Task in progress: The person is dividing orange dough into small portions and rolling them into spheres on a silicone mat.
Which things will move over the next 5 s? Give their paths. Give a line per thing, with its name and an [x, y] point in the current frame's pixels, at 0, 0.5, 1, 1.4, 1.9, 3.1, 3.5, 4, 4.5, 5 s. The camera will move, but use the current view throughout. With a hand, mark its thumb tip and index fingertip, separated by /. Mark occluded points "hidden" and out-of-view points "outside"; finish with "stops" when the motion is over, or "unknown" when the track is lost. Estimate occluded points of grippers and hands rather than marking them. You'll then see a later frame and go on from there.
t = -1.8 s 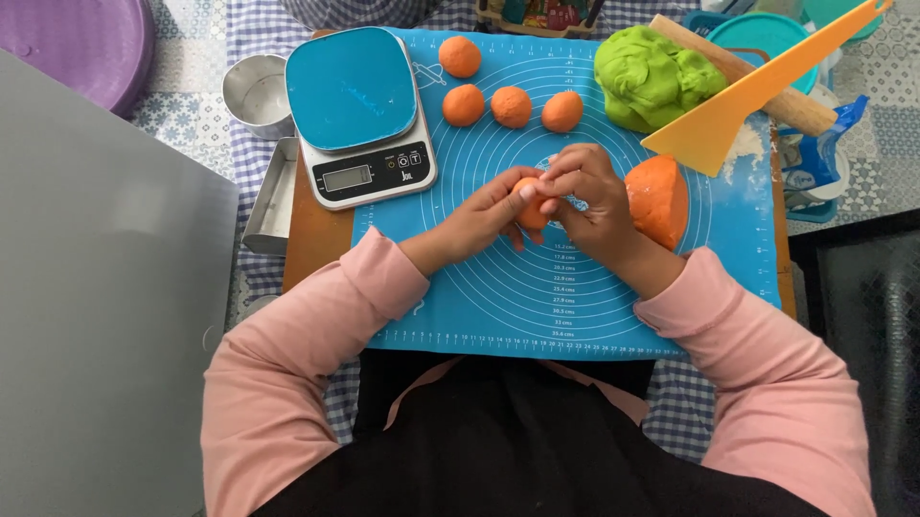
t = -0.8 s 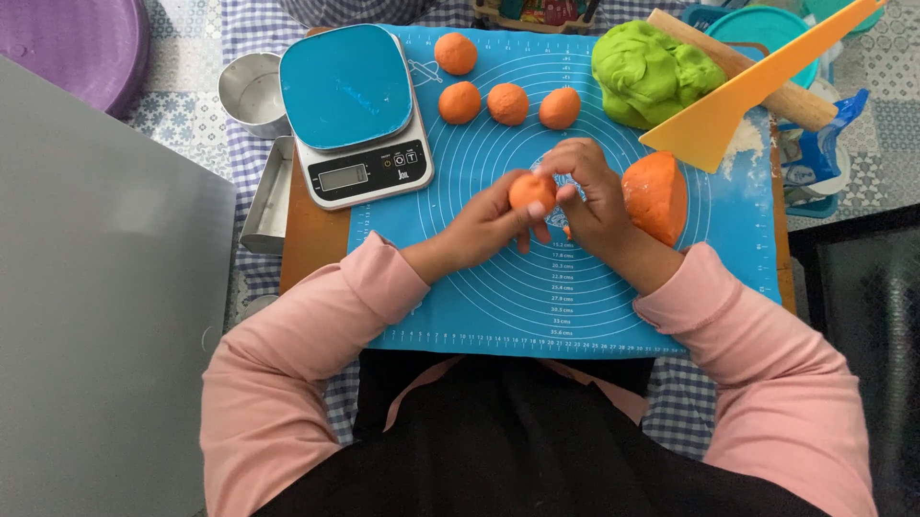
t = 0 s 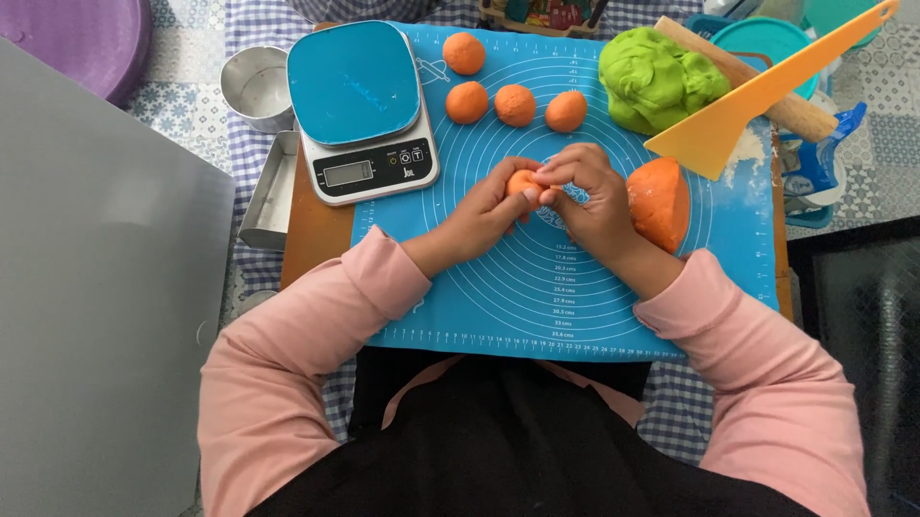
orange dough ball: [526, 190] [530, 198] [531, 202] [533, 189] [534, 192] [525, 189] [537, 203] [529, 202] [531, 199] [525, 214]
left hand: [535, 190]/[544, 172] [548, 207]/[552, 181] [550, 210]/[555, 185] [542, 193]/[547, 171] [544, 201]/[546, 178] [543, 205]/[520, 136] [554, 230]/[537, 142] [550, 226]/[528, 131] [557, 221]/[555, 154] [547, 235]/[551, 202]
right hand: [536, 196]/[534, 176] [550, 196]/[534, 167] [542, 202]/[538, 189] [556, 179]/[549, 170] [545, 192]/[543, 181] [532, 189]/[525, 160] [549, 186]/[542, 189] [540, 192]/[527, 168] [553, 182]/[534, 168] [519, 221]/[529, 209]

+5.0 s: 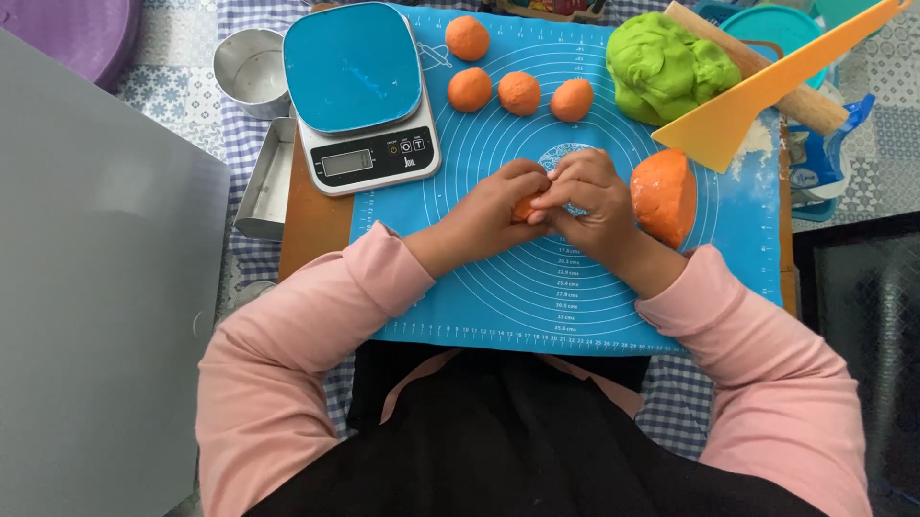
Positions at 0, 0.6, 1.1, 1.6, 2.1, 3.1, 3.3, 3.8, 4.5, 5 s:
orange dough ball: [529, 207] [533, 218] [521, 200] [525, 215] [523, 221] [525, 203] [525, 206] [521, 206] [522, 189] [528, 202]
left hand: [552, 228]/[556, 195] [552, 204]/[552, 215] [530, 181]/[543, 202] [538, 178]/[544, 214] [534, 189]/[544, 134] [534, 177]/[541, 208] [532, 167]/[543, 203] [519, 159]/[546, 165] [536, 173]/[547, 153] [554, 201]/[562, 177]
right hand: [524, 214]/[534, 202] [556, 190]/[543, 178] [550, 191]/[536, 175] [541, 201]/[530, 174] [518, 225]/[521, 211] [532, 213]/[536, 196] [525, 220]/[535, 213] [519, 226]/[522, 190] [527, 212]/[530, 174] [538, 191]/[537, 192]

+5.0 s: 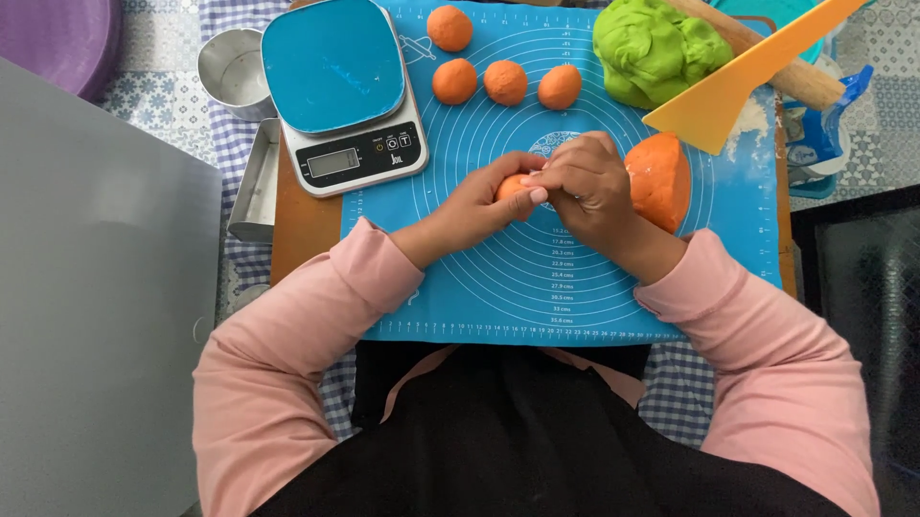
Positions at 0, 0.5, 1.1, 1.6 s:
left hand: [544, 192]/[552, 167] [528, 164]/[542, 170] [508, 151]/[536, 132] [521, 162]/[531, 134]
right hand: [527, 183]/[526, 184] [528, 181]/[513, 149] [515, 211]/[499, 180] [530, 178]/[536, 183]

